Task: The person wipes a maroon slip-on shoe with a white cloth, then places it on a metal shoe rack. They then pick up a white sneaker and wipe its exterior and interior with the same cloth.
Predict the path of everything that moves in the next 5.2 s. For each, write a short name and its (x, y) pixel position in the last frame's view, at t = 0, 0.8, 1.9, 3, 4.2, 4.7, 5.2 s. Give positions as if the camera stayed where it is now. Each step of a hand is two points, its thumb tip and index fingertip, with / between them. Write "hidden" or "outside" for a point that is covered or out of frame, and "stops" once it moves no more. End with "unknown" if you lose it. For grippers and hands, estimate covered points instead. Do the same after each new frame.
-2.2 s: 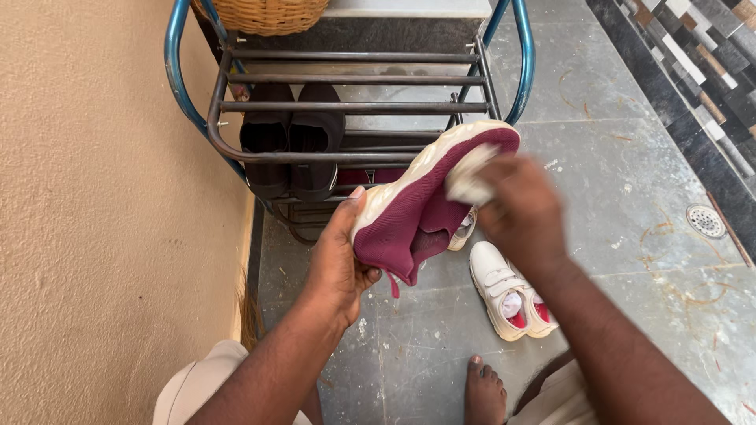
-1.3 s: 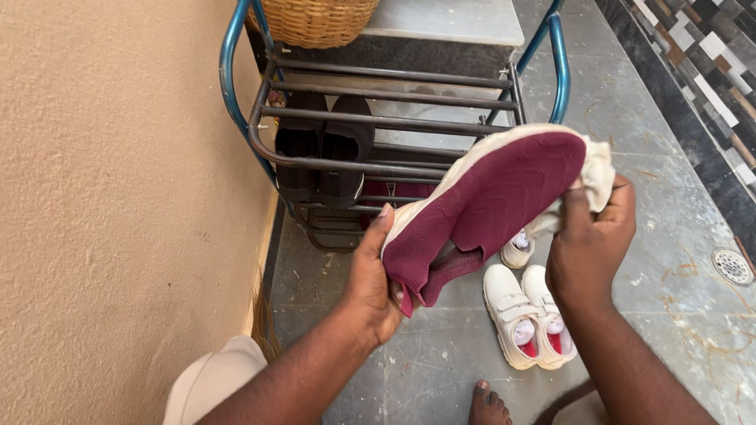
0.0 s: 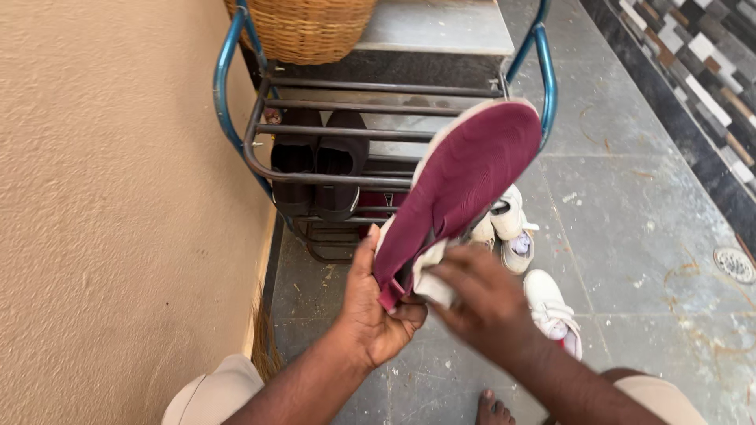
maroon slip-on shoe: (455, 189) (473, 185) (469, 185) (458, 198) (459, 224) (460, 234) (467, 238)
white cloth: (432, 274) (483, 248) (446, 301) (438, 268) (490, 240) (506, 214) (561, 180)
left hand: (370, 228)/(416, 257) (386, 219)/(454, 253) (418, 262)/(446, 281) (376, 236)/(421, 273) (393, 244)/(428, 274) (397, 249)/(431, 278) (398, 243)/(423, 260)
right hand: (428, 295)/(431, 265) (477, 254)/(498, 236) (458, 321)/(449, 303) (437, 294)/(444, 265) (485, 251)/(494, 240) (502, 223)/(510, 214) (557, 185)/(563, 183)

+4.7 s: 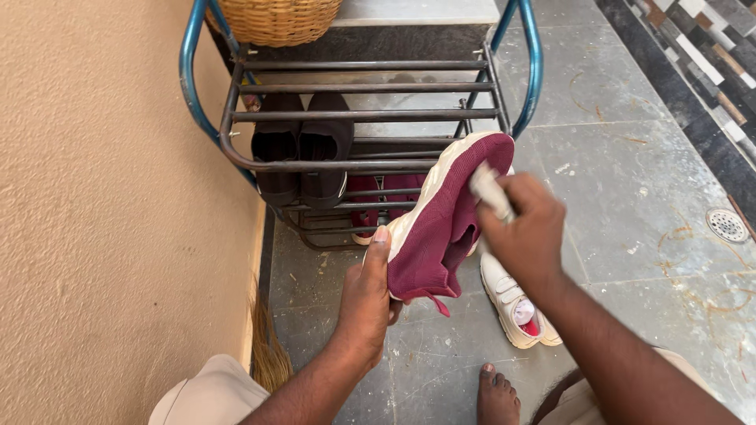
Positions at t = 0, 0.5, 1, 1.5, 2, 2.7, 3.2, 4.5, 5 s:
maroon slip-on shoe: (443, 215) (450, 218) (441, 207) (418, 195) (433, 211) (441, 199) (449, 207) (476, 226) (464, 232)
white cloth: (489, 191) (544, 152) (395, 266) (414, 283) (461, 220) (429, 249) (522, 181) (567, 156) (525, 187)
left hand: (378, 235)/(416, 262) (378, 228)/(408, 245) (375, 227)/(405, 232) (364, 222)/(424, 237) (382, 233)/(448, 262) (375, 233)/(431, 264) (386, 229)/(443, 270) (421, 252)/(437, 273) (429, 256)/(443, 260)
right hand: (486, 200)/(493, 191) (539, 157)/(546, 155) (413, 309)/(394, 278) (435, 305)/(423, 280) (468, 238)/(468, 217) (433, 282)/(431, 256) (513, 192)/(517, 187) (562, 163)/(566, 160) (518, 190)/(525, 177)

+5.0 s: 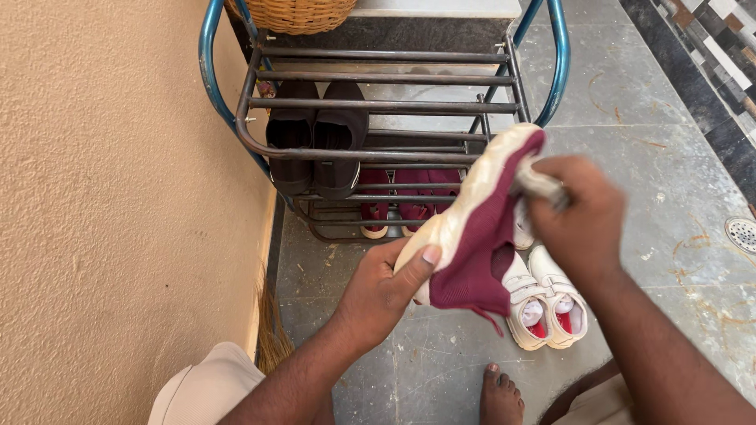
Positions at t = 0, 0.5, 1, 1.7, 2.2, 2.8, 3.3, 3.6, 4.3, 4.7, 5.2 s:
maroon slip-on shoe: (475, 227) (460, 203) (447, 226) (440, 226) (451, 217) (455, 216) (445, 231) (430, 255) (450, 224) (443, 228) (455, 233)
white cloth: (539, 183) (466, 253) (568, 160) (501, 179) (436, 235) (433, 233) (406, 289) (455, 216) (514, 183) (481, 202) (529, 163)
left hand: (439, 249)/(452, 254) (424, 241)/(422, 223) (408, 239)/(408, 222) (413, 234)/(408, 215) (417, 234)/(405, 221) (419, 233)/(404, 232) (392, 225)/(415, 248) (405, 223)/(416, 240) (391, 227)/(397, 232) (409, 238)/(422, 268) (406, 245)/(422, 276)
right hand: (532, 186)/(540, 173) (453, 263)/(463, 243) (556, 177)/(560, 175) (512, 210)/(506, 177) (452, 269)/(441, 234) (449, 272)/(440, 236) (421, 314)/(403, 298) (474, 244)/(464, 229) (510, 183)/(518, 162) (473, 227)/(478, 210) (521, 177)/(520, 158)

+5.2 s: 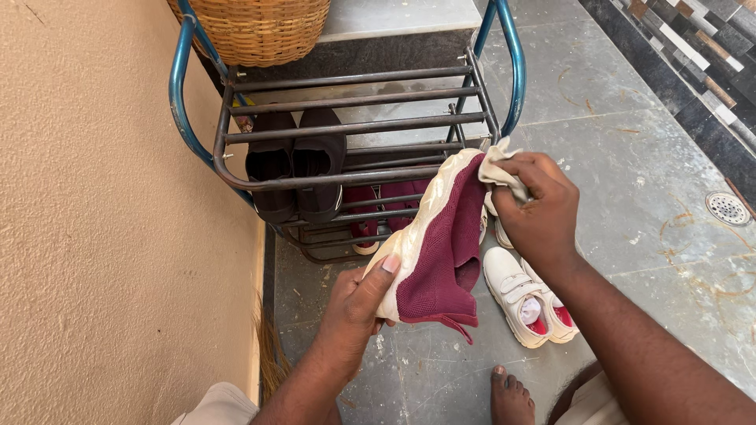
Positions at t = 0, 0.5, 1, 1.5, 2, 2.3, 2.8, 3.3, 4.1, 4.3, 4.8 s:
maroon slip-on shoe: (437, 246) (436, 242) (443, 235) (395, 211) (376, 192) (381, 197) (423, 225) (463, 267) (458, 265) (446, 278) (434, 278)
white cloth: (501, 169) (496, 187) (511, 189) (422, 295) (420, 301) (420, 274) (459, 230) (534, 165) (531, 161) (464, 213) (459, 219)
left hand: (390, 263)/(410, 291) (379, 259)/(405, 289) (388, 264)/(415, 288) (356, 247)/(386, 269) (358, 248)/(387, 260) (381, 248)/(380, 244) (425, 283)/(398, 254) (439, 302)/(441, 292) (419, 288)/(432, 298) (417, 285)/(423, 302) (405, 274)/(409, 305)
right hand: (495, 184)/(492, 166) (492, 200)/(495, 181) (495, 198)/(483, 185) (419, 270)/(406, 253) (413, 281)/(410, 253) (415, 300)/(422, 277) (452, 262)/(458, 233) (527, 182)/(532, 166) (528, 186)/(527, 173) (477, 246)/(472, 229) (476, 243)/(472, 219)

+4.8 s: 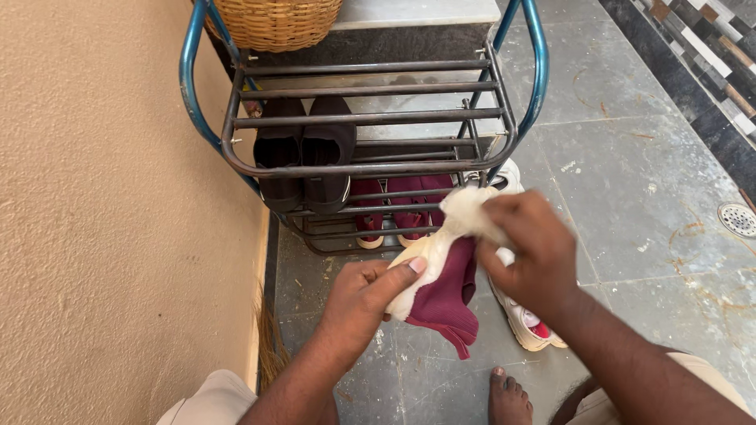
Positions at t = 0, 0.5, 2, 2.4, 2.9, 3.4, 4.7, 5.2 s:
maroon slip-on shoe: (442, 272) (441, 262) (441, 258) (435, 242) (456, 247) (436, 207) (430, 260) (435, 250)
white cloth: (470, 213) (503, 180) (495, 201) (470, 259) (518, 184) (446, 305) (463, 247) (470, 230)
left hand: (413, 267)/(415, 298) (410, 262)/(412, 297) (417, 271)/(415, 292) (403, 258)/(418, 265) (417, 277)/(435, 277) (391, 250)/(412, 272) (416, 266)/(415, 276) (412, 252)/(412, 290)
right hand: (486, 238)/(484, 213) (507, 197)/(506, 185) (485, 211)/(488, 197) (459, 249)/(453, 226) (509, 191)/(511, 179) (466, 233)/(436, 222) (463, 270)/(466, 250) (462, 255)/(459, 234)

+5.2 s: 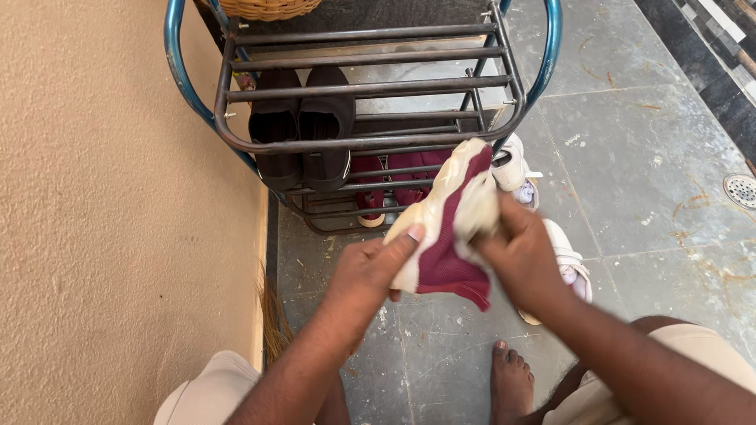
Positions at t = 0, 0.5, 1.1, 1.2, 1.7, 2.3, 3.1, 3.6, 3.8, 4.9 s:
maroon slip-on shoe: (439, 230) (447, 242) (437, 236) (447, 235) (422, 189) (417, 142) (467, 226) (455, 189) (453, 189) (480, 220)
white cloth: (476, 210) (503, 171) (490, 190) (520, 157) (421, 293) (435, 266) (552, 132) hidden hidden (570, 138)
left hand: (417, 232)/(416, 272) (425, 250)/(425, 274) (414, 242)/(421, 259) (423, 253)/(419, 273) (379, 209)/(403, 229) (427, 229)/(371, 184) (447, 287)/(425, 246) (419, 241)/(417, 225) (423, 246)/(413, 226) (470, 284)/(435, 241)
right hand: (468, 235)/(465, 214) (493, 195)/(506, 188) (471, 200)/(468, 187) (500, 167)/(499, 161) (439, 237)/(413, 224) (456, 240)/(443, 227) (541, 141)/(542, 111) (445, 245)/(443, 201) (443, 245)/(437, 210) (544, 147)/(564, 143)

